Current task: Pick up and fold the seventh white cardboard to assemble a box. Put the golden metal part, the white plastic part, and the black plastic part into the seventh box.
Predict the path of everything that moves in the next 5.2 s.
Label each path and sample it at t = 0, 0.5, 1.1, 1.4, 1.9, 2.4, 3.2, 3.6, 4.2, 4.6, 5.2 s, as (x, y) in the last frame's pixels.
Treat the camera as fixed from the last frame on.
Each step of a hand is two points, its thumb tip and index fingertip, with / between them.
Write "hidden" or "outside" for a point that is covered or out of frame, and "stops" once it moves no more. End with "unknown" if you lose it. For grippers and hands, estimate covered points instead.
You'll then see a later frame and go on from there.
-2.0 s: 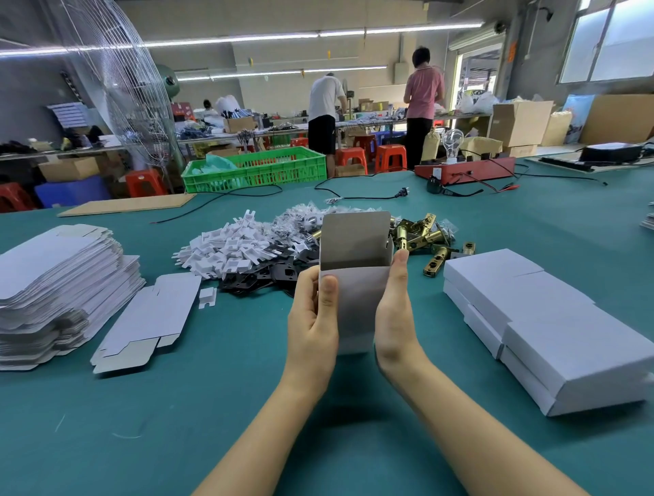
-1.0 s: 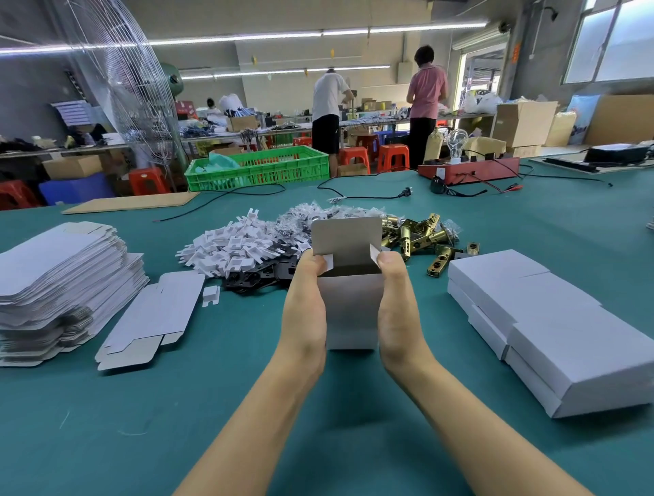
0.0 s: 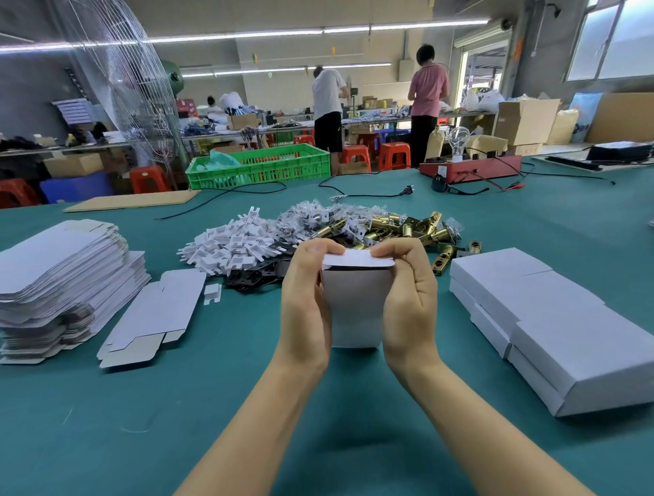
white cardboard box: (357, 300) (356, 298) (353, 301) (354, 302) (353, 303) (358, 303) (361, 305) (338, 270) (340, 291) (325, 303) (325, 305)
left hand: (335, 247)/(350, 258) (340, 246)/(350, 241) (333, 243)/(349, 248) (337, 246)/(353, 249) (333, 255)/(354, 257) (337, 253)/(369, 248) (352, 256)/(363, 253) (336, 242)/(330, 223) (331, 282)/(314, 268) (344, 292)/(324, 280) (351, 308)/(328, 283)
right hand: (393, 261)/(372, 259) (371, 260)/(373, 246) (367, 253)/(365, 244) (370, 255)/(367, 251) (370, 254)/(368, 256) (386, 246)/(381, 251) (386, 250)/(385, 244) (383, 242)/(371, 245) (352, 297)/(357, 272) (338, 290)/(331, 278) (345, 296)/(333, 283)

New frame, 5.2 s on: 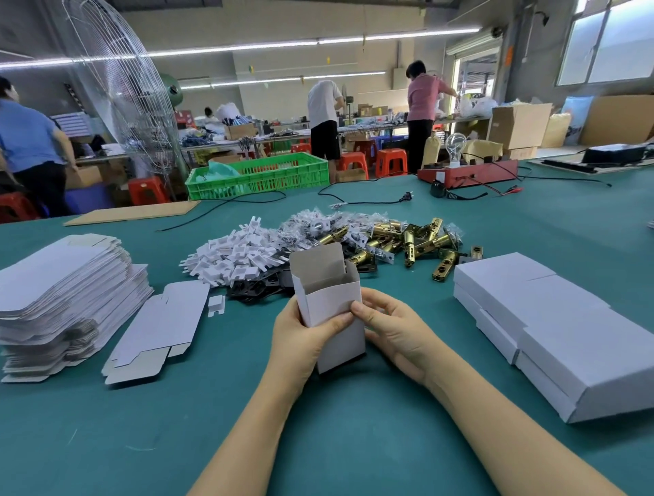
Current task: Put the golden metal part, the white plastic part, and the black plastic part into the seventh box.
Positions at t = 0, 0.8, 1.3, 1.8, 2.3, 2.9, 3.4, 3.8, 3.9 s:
white cardboard box: (331, 315) (308, 303) (306, 303) (307, 303) (331, 302) (339, 304) stops
golden metal latch: (410, 246) (402, 240) (409, 243) (418, 240) (419, 208) (361, 246) (347, 264) (344, 268) (345, 270)
left hand: (358, 317)/(334, 292) (327, 302)/(309, 288) (326, 300)/(306, 288) (329, 297)/(305, 286) (345, 311)/(331, 285) (357, 313)/(341, 286) (358, 313)/(337, 299) (356, 310)/(342, 288) (355, 310)/(342, 283)
right hand: (351, 305)/(338, 293) (402, 254)/(410, 262) (417, 251)/(418, 251) (437, 228)/(431, 243) (442, 197)/(441, 197) (381, 215)/(387, 215) (347, 237)/(359, 228) (352, 248)/(361, 242) (350, 252)/(359, 246)

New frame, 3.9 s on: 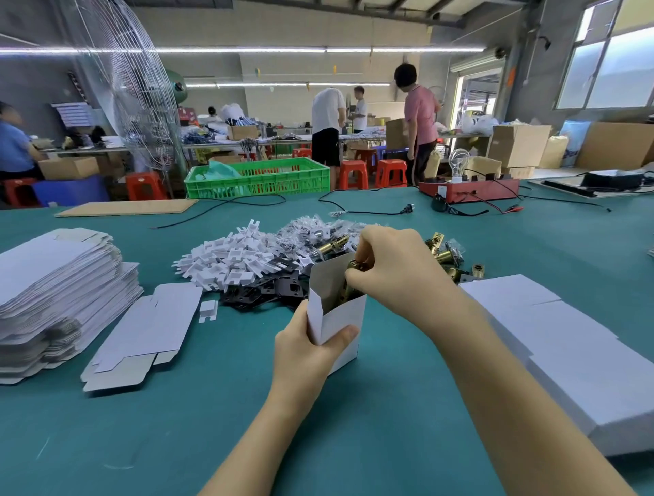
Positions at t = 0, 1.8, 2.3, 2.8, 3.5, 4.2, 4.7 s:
white plastic part: (208, 311) hidden (172, 293) (304, 218) (377, 239) (321, 298) hidden
right hand: (352, 265)/(362, 259) (207, 317)/(207, 297) (191, 298)/(167, 290) (318, 205)/(295, 204) (391, 223)/(393, 225) (326, 286)/(319, 289) (357, 258)/(350, 262)

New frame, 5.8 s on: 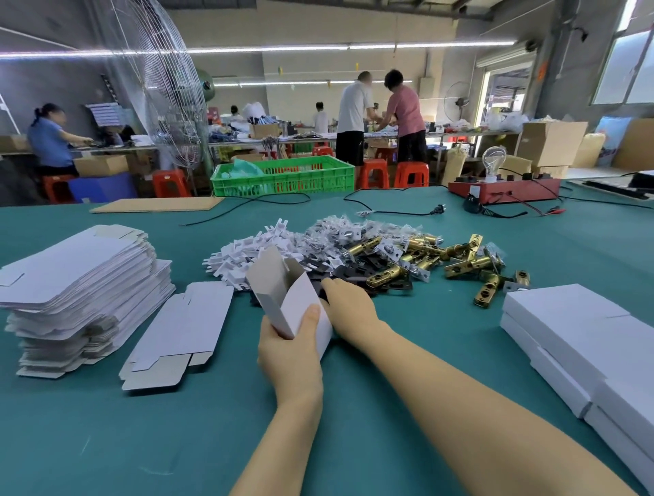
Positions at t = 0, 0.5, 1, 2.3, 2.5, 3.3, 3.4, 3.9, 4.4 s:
white cardboard box: (294, 306) (300, 307) (307, 308) (365, 322) (355, 319) (367, 323) (373, 328) (383, 337) (383, 339)
black plastic plate: hidden hidden (370, 292) (419, 403) (419, 402) (447, 291) (451, 261) (393, 290) (380, 309)
left hand: (312, 305)/(296, 306) (317, 305)/(303, 310) (325, 305)/(310, 304) (383, 330)/(373, 313) (374, 325)/(362, 311) (385, 333)/(374, 312) (393, 339)/(385, 315) (403, 351)/(392, 317) (404, 348)/(398, 318)
right hand: (318, 293)/(328, 290) (352, 286)/(358, 290) (382, 277)/(380, 265) (419, 356)/(425, 340) (410, 397)/(404, 367) (440, 286)/(445, 286) (450, 253)/(448, 254) (395, 278)/(374, 276) (380, 296)/(364, 289)

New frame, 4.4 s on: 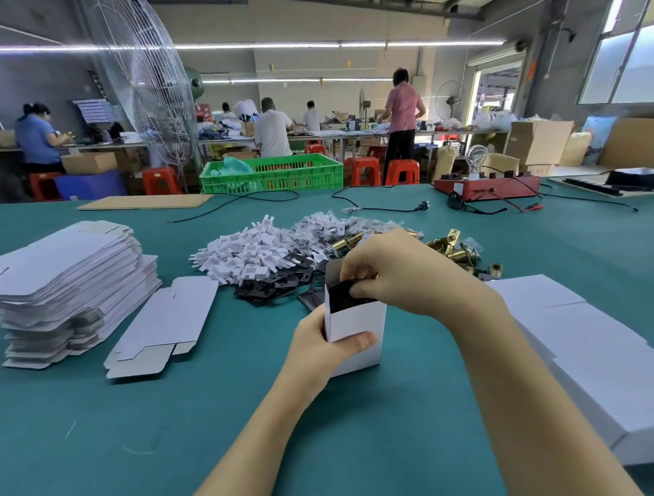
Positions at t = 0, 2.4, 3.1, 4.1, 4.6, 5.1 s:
white cardboard box: (355, 325) (324, 304) (324, 306) (344, 315) (334, 296) (335, 303)
small clear bag of screws: hidden hidden (404, 236) (348, 416) (339, 445) (347, 343)
left hand: (375, 334)/(368, 305) (344, 313)/(333, 296) (344, 312)/(332, 297) (358, 323)/(350, 298) (354, 322)/(343, 310) (353, 339)/(354, 312)
right hand: (350, 285)/(337, 278) (306, 236)/(311, 235) (408, 234)/(404, 221) (353, 277)/(346, 274) (330, 438)/(336, 412) (355, 342)/(365, 334)

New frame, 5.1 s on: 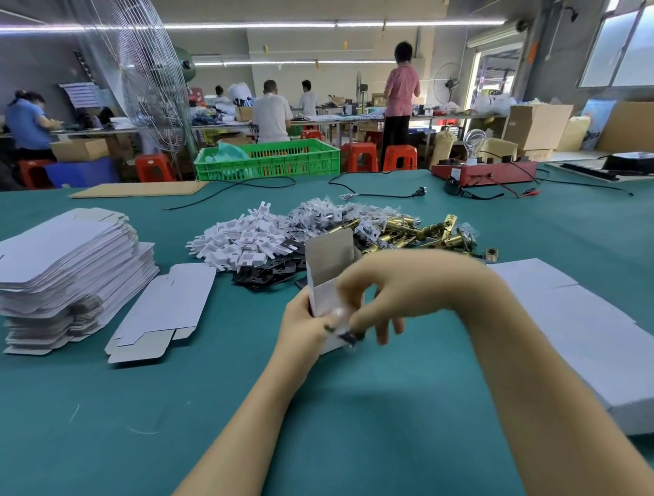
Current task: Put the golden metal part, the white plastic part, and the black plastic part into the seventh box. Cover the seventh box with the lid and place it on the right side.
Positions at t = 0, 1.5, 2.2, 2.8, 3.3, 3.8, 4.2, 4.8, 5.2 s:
white cardboard box: (331, 288) (341, 309) (341, 302) (351, 300) (354, 305) (353, 305) (353, 309) stops
left hand: (349, 323)/(350, 297) (361, 307)/(353, 288) (357, 301)/(352, 285) (358, 291)/(345, 283) (343, 273)/(357, 273) (332, 273)/(341, 248) (335, 275)/(351, 266) (344, 275)/(355, 270) (335, 275)/(346, 258)
right hand: (351, 326)/(361, 318) (319, 272)/(327, 285) (338, 241)/(344, 258) (379, 270)/(353, 283) (383, 266)/(351, 271) (368, 266)/(341, 270) (374, 267)/(359, 262) (380, 270)/(357, 271) (379, 273)/(372, 251)

